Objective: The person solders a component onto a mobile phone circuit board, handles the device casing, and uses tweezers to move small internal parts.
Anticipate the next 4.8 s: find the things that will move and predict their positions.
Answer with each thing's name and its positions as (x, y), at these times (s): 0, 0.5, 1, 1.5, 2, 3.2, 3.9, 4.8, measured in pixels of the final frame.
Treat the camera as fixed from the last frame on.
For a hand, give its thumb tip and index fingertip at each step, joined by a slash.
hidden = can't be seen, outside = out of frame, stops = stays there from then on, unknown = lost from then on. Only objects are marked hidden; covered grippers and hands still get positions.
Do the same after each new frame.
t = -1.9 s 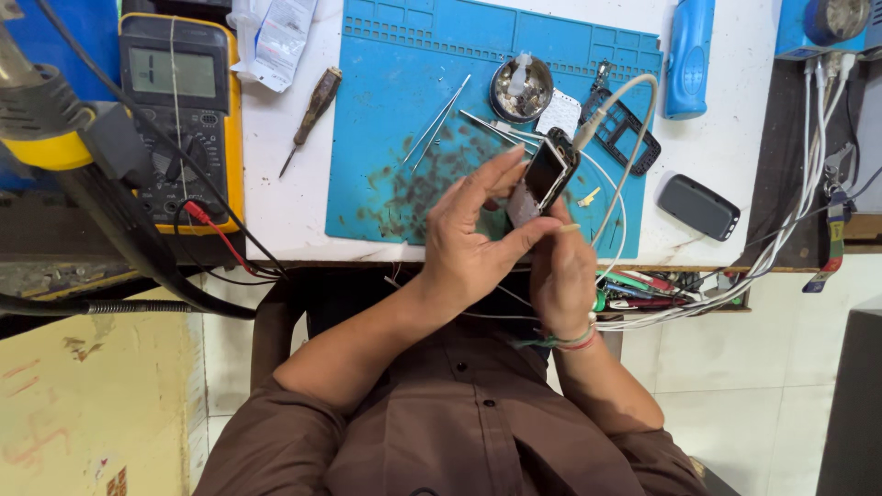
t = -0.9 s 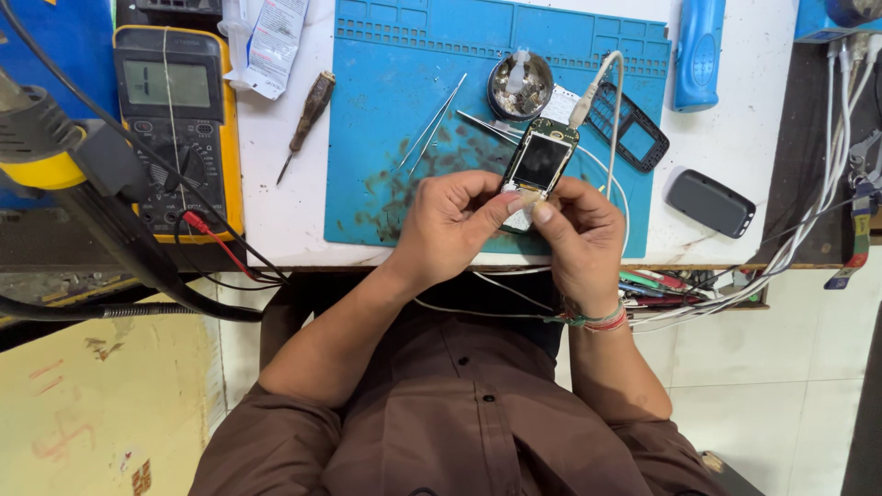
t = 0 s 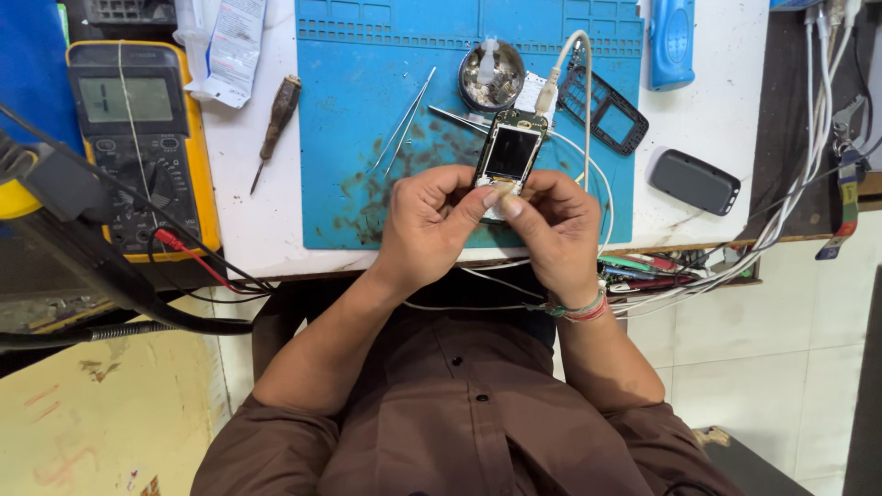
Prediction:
mobile phone circuit board with screen: (507, 164) (509, 172) (510, 172) (510, 172) (509, 173) (476, 181) stops
left hand: (492, 191)/(498, 186) (495, 198)/(497, 189) (496, 197)/(497, 191) (497, 197)/(495, 196) (497, 199)/(489, 202) (462, 201)/(448, 158) (461, 228)/(461, 190) (465, 223)/(457, 190)
right hand: (509, 202)/(513, 186) (504, 205)/(515, 198) (505, 206)/(517, 200) (507, 205)/(519, 204) (507, 206)/(518, 205) (552, 255)/(570, 235) (516, 261)/(521, 251) (463, 243)/(497, 175)

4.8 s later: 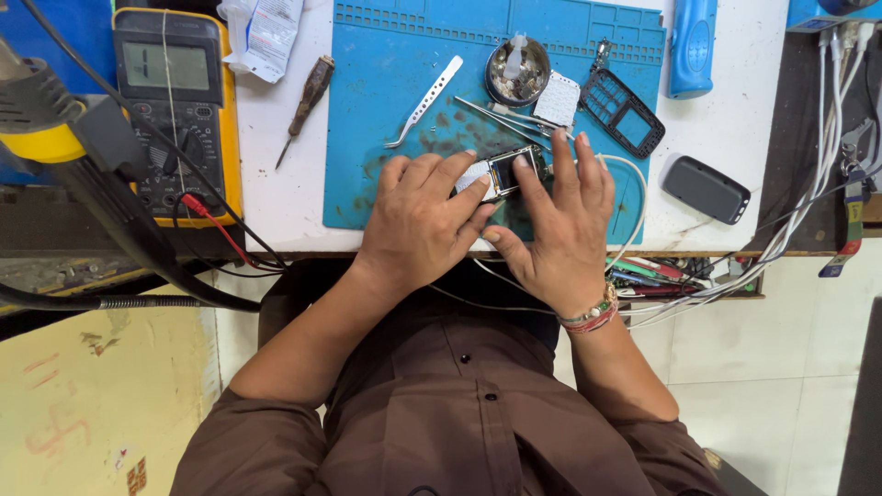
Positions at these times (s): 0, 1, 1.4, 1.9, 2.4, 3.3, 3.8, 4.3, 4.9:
straight metal tweezers: (507, 125) (507, 125) (507, 125) (507, 125) (502, 127) (608, 113) (602, 226) (576, 235) (564, 238)
right hand: (484, 229)/(521, 166) (559, 193)/(576, 164) (559, 197)/(572, 160) (566, 199)/(563, 160) (538, 139)/(539, 130) (599, 144)/(627, 110) (566, 208)/(591, 205) (544, 205)/(556, 204) (542, 207)/(544, 193)

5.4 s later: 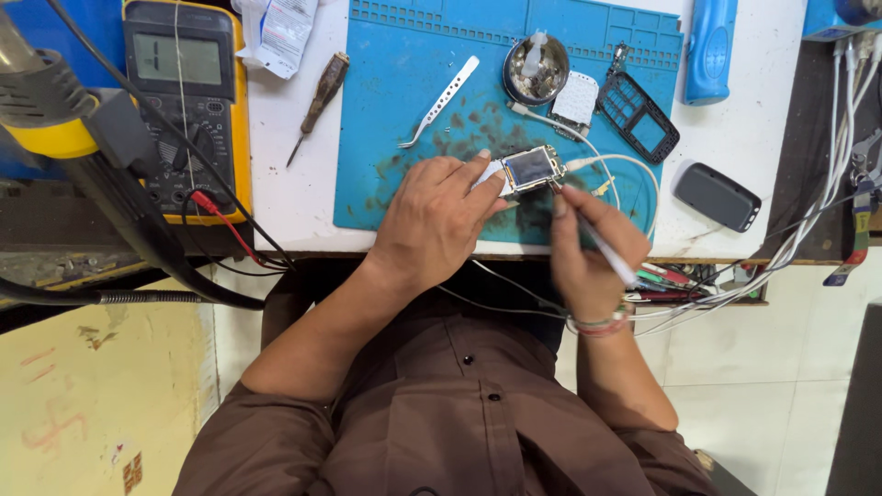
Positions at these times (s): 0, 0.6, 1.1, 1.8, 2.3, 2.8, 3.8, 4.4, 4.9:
straight metal tweezers: (595, 236) (567, 245) (561, 251) (609, 230) (625, 221) (635, 161) (626, 145) (634, 147) (643, 129)
left hand: (505, 206)/(500, 173) (506, 205)/(503, 169) (505, 206)/(501, 172) (505, 208)/(499, 177) (502, 212)/(501, 180) (498, 212)/(497, 188) (479, 206)/(513, 179) stops
right hand: (560, 197)/(567, 183) (549, 201)/(550, 191) (547, 206)/(547, 195) (571, 196)/(576, 186) (593, 190)/(600, 184) (603, 151)/(594, 157) (610, 135)/(592, 146) (618, 139)/(601, 144) (600, 126)/(592, 142)

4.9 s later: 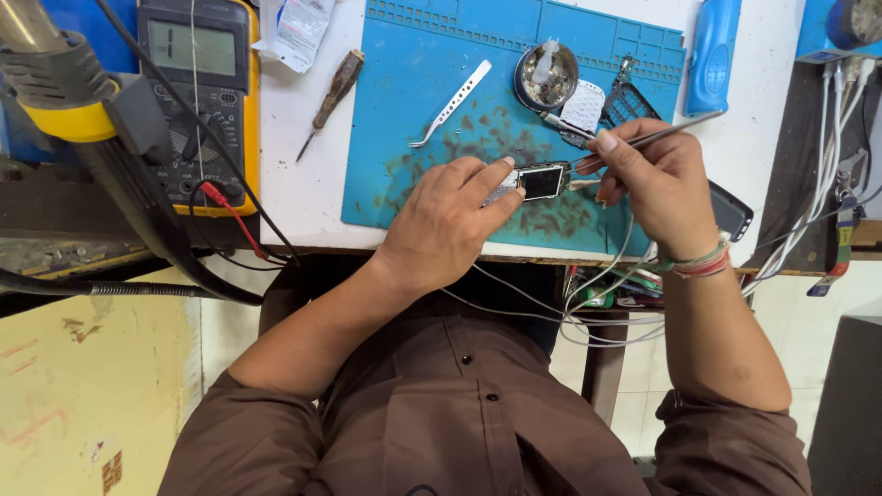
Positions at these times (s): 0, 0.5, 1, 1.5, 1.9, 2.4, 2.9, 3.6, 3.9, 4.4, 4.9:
straight metal tweezers: (648, 139) (615, 107) (604, 119) (586, 174) (593, 189) (664, 165) (644, 110) (593, 113) (601, 106) (599, 102) (594, 101)
left hand: (488, 215)/(513, 191) (486, 216)/(513, 192) (493, 208)/(508, 184) (503, 217)/(512, 141) (509, 218)/(509, 168) (511, 212)/(508, 152) (550, 131)/(539, 38) (549, 117)/(533, 60) (551, 122)/(531, 63) (552, 126)/(532, 26) (548, 128)/(533, 19)
right hand: (605, 136)/(596, 150) (585, 115)/(584, 138) (585, 119)/(582, 142) (572, 167)/(543, 171) (561, 182)/(543, 177) (645, 157)/(640, 134) (605, 93)/(613, 82) (569, 102)/(579, 92) (578, 91)/(588, 84) (573, 91)/(581, 81) (566, 98)/(575, 85)

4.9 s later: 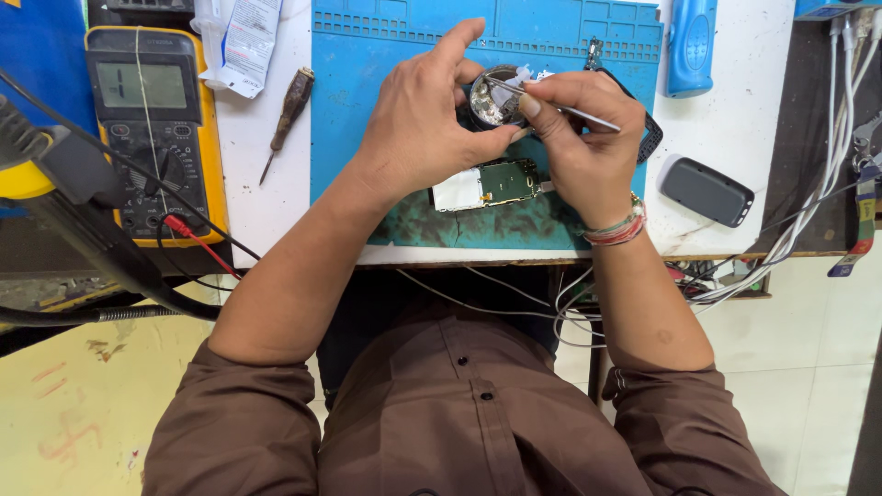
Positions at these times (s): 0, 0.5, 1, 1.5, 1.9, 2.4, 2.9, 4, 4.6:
straight metal tweezers: (554, 105) (556, 102) (585, 110) (573, 132) (563, 140) (559, 128) (596, 108) (525, 264) (526, 266)
round metal flux tin: (500, 98) (503, 95) (514, 91) (519, 84) (515, 87) (509, 67) (482, 73) stops
left hand: (510, 136)/(481, 22) (511, 135)/(485, 21) (512, 137)/(502, 15) (507, 125)/(515, 31) (500, 124)/(518, 36) (509, 110)/(479, 30) (495, 121)/(469, 22) (474, 226)/(469, 169) (481, 227)/(484, 208)
right hand: (524, 104)/(531, 89) (529, 95)/(536, 84) (549, 102)/(555, 96) (540, 119)/(552, 117) (525, 129)/(531, 119) (531, 122)/(538, 106) (588, 107)/(588, 82) (519, 253)/(520, 248) (521, 258)/(522, 252)

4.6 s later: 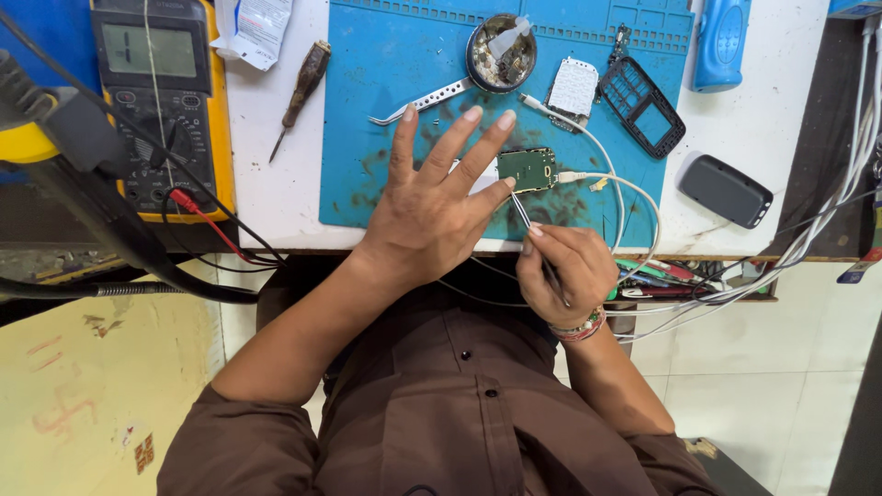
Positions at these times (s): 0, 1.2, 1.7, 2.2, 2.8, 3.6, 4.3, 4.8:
straight metal tweezers: (540, 248) (769, 69) stops
black soldering iron: hidden hidden hidden (571, 45) (583, 299) (589, 296) (590, 287) (587, 279)
left hand: (498, 206)/(501, 187) (493, 212)/(489, 160) (490, 203)/(486, 148) (491, 211)/(487, 142) (487, 217)/(489, 145) (464, 128)/(463, 88) (444, 347)/(433, 334) (442, 208)/(434, 173)

